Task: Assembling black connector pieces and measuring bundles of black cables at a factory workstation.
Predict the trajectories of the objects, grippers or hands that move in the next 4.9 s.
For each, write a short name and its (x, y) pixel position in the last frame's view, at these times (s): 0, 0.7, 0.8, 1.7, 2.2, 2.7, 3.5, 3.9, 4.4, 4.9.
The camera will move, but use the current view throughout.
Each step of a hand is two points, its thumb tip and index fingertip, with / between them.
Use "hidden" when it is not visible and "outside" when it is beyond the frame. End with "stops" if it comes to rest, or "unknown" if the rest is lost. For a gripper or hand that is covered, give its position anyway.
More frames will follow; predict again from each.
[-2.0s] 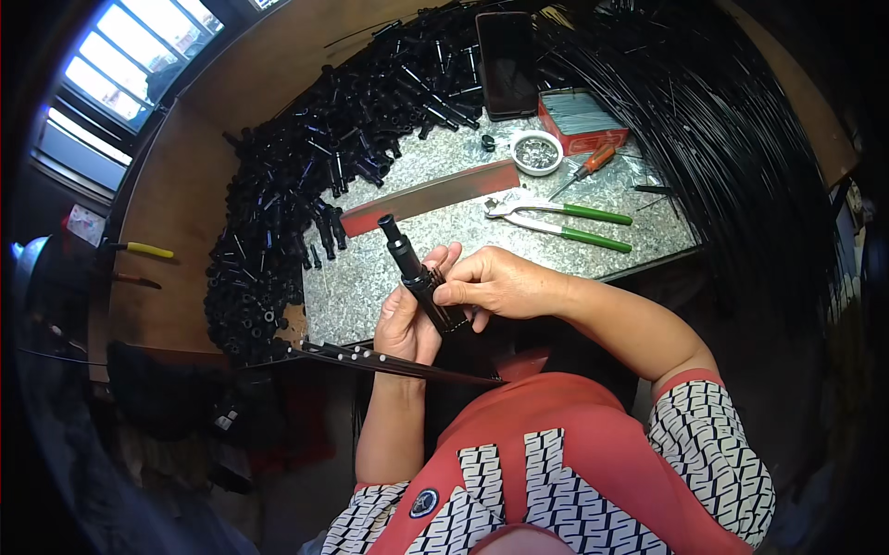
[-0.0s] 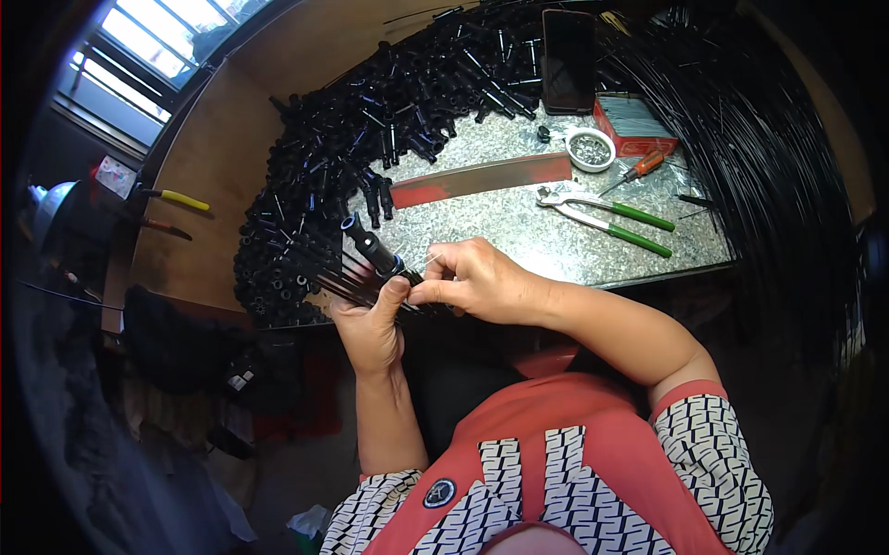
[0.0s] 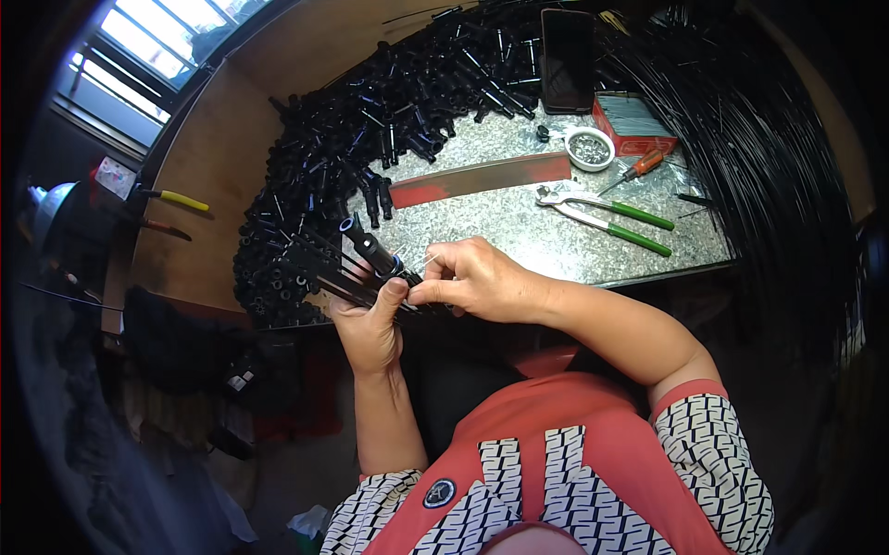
black umbrella rib assembly: (396, 280) (400, 260) (394, 265) (376, 286) (381, 287) (365, 285) (388, 284) (414, 304) (426, 300) (434, 307)
green-handled pincers: (606, 216) (606, 216) (606, 216) (606, 216) (606, 216) (606, 216) (585, 200) (546, 228) (543, 276) (543, 341)
left hand: (404, 277)/(383, 258) (415, 265)/(368, 227) (420, 267)/(359, 234) (410, 279)/(390, 272) (415, 283)/(395, 272) (401, 276)/(372, 250) (426, 272)/(410, 272) (477, 324)/(426, 266) (480, 326)/(447, 270) (484, 336)/(466, 296)
right hand: (415, 294)/(446, 289) (412, 278)/(445, 279) (404, 278)/(436, 275) (416, 299)/(436, 292) (417, 303)/(436, 290) (531, 260)/(538, 238) (603, 227)/(613, 221) (568, 228)/(574, 201) (571, 283)/(577, 264) (560, 380)/(561, 346)

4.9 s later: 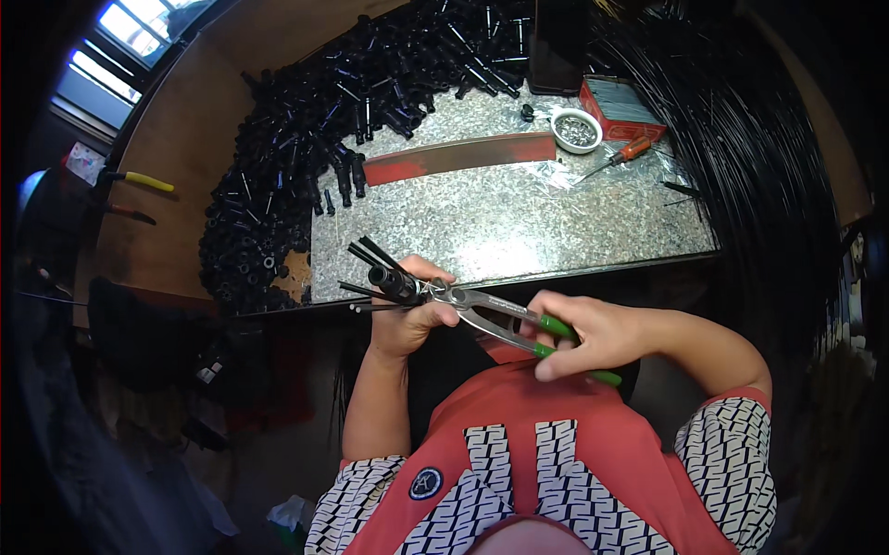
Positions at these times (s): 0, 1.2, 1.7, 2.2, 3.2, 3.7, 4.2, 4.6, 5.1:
black umbrella rib assembly: (411, 291) (408, 284) (417, 287) (413, 291) (441, 297) (384, 273) (370, 294) (401, 286) (405, 279)
green-handled pincers: (528, 329) (520, 294) (529, 287) (528, 309) (552, 300) (565, 255) (541, 256) (529, 249) (534, 255)
left hand: (465, 322)/(445, 279) (459, 317)/(444, 267) (466, 326)/(446, 286) (454, 337)/(437, 256) (495, 345)/(446, 274) (397, 314)/(417, 272) (394, 328)/(397, 285) (440, 327)/(413, 281) (459, 306)/(416, 278)
right hand: (545, 370)/(545, 333) (554, 313)/(553, 282) (556, 316)/(547, 261) (542, 333)/(554, 325) (587, 302)/(600, 275) (600, 292)/(606, 259) (586, 243)/(604, 228) (578, 227)/(595, 208) (579, 234)/(605, 235)

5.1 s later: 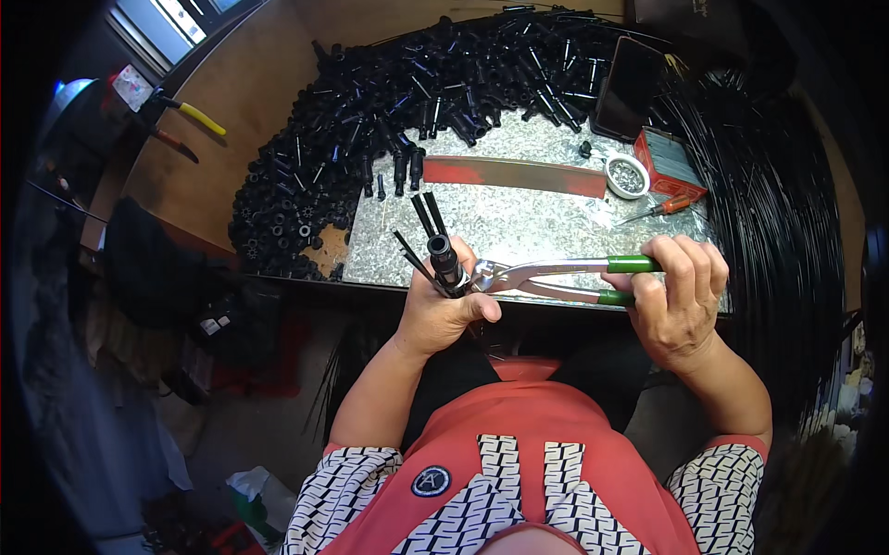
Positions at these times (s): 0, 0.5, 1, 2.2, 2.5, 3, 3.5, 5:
black umbrella rib assembly: (453, 277) (461, 291) (483, 298) (470, 296) (473, 294) (474, 291) (459, 290) (451, 298)
green-handled pincers: (586, 280) (591, 310) (589, 347) (570, 315) (567, 318) (567, 318) (557, 322) (581, 150)
left hand: (500, 314)/(461, 279) (498, 342)/(480, 295) (524, 344)/(525, 296) (513, 344)/(510, 289) (508, 350)/(508, 285) (511, 343)/(503, 292) (496, 334)/(491, 290) (493, 330)/(473, 277)
right hand: (621, 271)/(645, 276) (617, 337)/(642, 320) (612, 385)/(613, 334) (614, 338)/(590, 285) (613, 343)/(577, 291) (611, 338)/(573, 293) (557, 347)/(558, 311) (606, 180)/(604, 174)

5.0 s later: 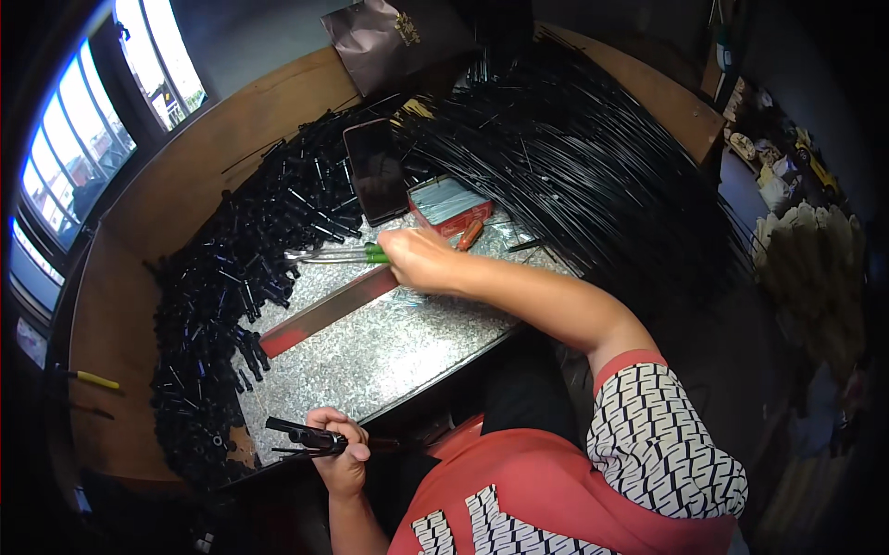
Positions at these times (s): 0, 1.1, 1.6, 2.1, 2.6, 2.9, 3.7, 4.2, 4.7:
black umbrella rib assembly: (326, 443) (318, 436) (318, 438) (319, 451) (309, 449) (318, 449) stops
green-handled pincers: (364, 254) (332, 415) (336, 419) (332, 436) (362, 409) (386, 425) stops
left hand: (366, 449)/(337, 416) (354, 455)/(326, 396) (348, 453)/(323, 401) (351, 459)/(321, 406) (346, 470)/(322, 403) (353, 472)/(345, 416) (362, 460)/(352, 405) (368, 451)/(346, 405) (374, 460)/(342, 408)
right hand: (398, 262)/(395, 258) (346, 431)/(336, 418) (352, 436)/(343, 425) (344, 442)/(346, 433) (408, 430)/(385, 396) (446, 411)/(389, 393) (439, 392)/(387, 377) (436, 393)/(386, 380) (447, 409)/(386, 386)

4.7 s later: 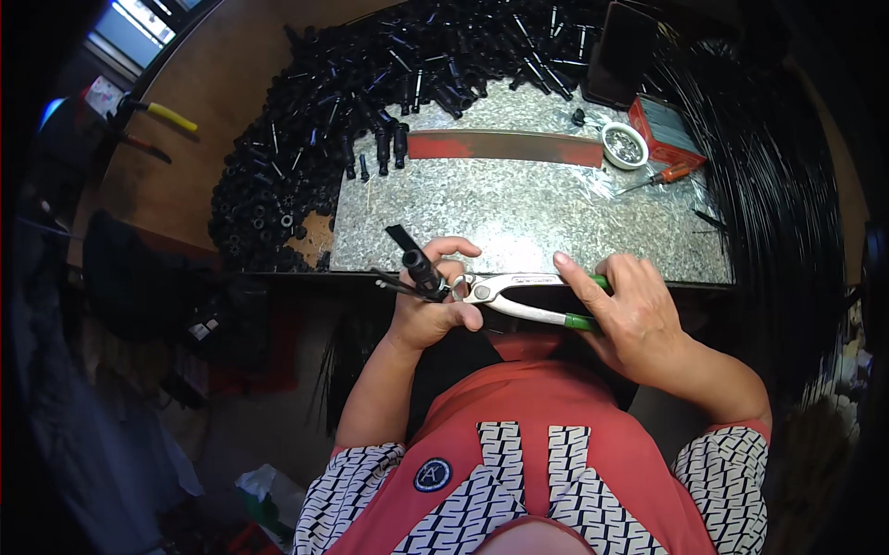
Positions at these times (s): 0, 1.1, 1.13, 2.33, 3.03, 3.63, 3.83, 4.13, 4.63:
black umbrella rib assembly: (431, 283) (356, 263) (348, 260) (598, 327) (545, 294) (551, 267) (544, 283) (534, 282) (554, 270)
green-handled pincers: (553, 298) (590, 243) (592, 238) (597, 246) stops
left hand: (487, 329)/(473, 252) (310, 273)/(390, 217) (290, 271)/(377, 214) (561, 381)/(558, 282) (535, 218)/(536, 193) (568, 189)/(552, 165) (577, 190)/(580, 168) (546, 179)/(540, 131) (307, 233)/(303, 230)
right hand: (586, 318)/(563, 258) (592, 284)/(599, 224) (597, 276)/(607, 220) (634, 318)/(640, 310) (530, 342)/(525, 300) (551, 229)/(587, 225) (577, 234)/(573, 228) (560, 222)/(548, 196) (574, 197)/(567, 159)

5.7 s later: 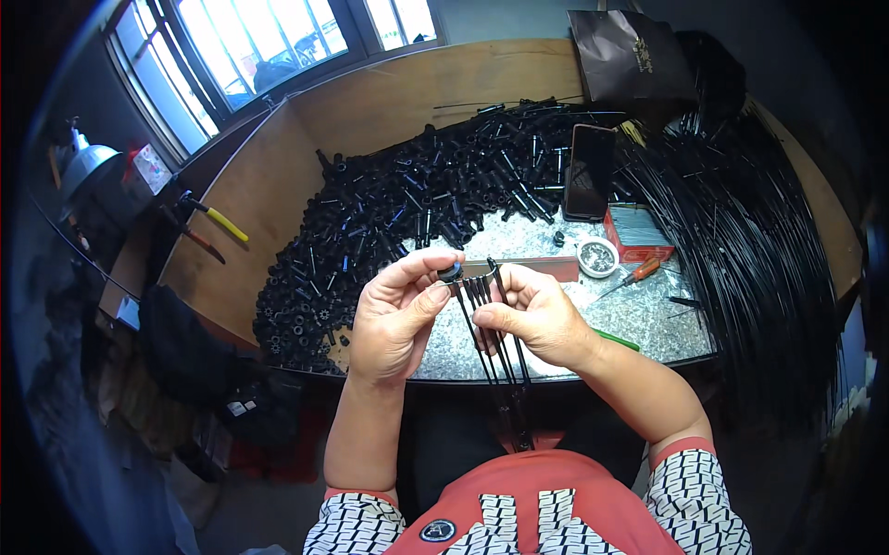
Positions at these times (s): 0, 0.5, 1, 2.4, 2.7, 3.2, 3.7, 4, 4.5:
black umbrella rib assembly: (497, 354) (497, 354) (497, 357) (500, 365) (503, 372) (507, 343) (483, 358) (481, 361) (432, 343)
round black notched cap: (450, 271) (452, 271) (453, 275) (459, 288) (465, 304) (472, 255) (451, 282) (454, 291) (426, 325)
left hand: (445, 291)/(446, 252) (448, 288)/(451, 252) (452, 291)/(450, 259) (448, 305)/(465, 267) (448, 310)/(471, 282) (472, 289)/(450, 232) (458, 303)/(456, 270) (470, 319)/(465, 281) (442, 319)/(429, 314)
right hand: (478, 310)/(489, 307) (477, 305)/(486, 306) (473, 313)/(480, 311) (473, 319)/(464, 336) (475, 336)/(466, 350) (474, 315)/(474, 306) (467, 326)/(478, 326) (468, 330)/(483, 327) (525, 350)/(538, 329)

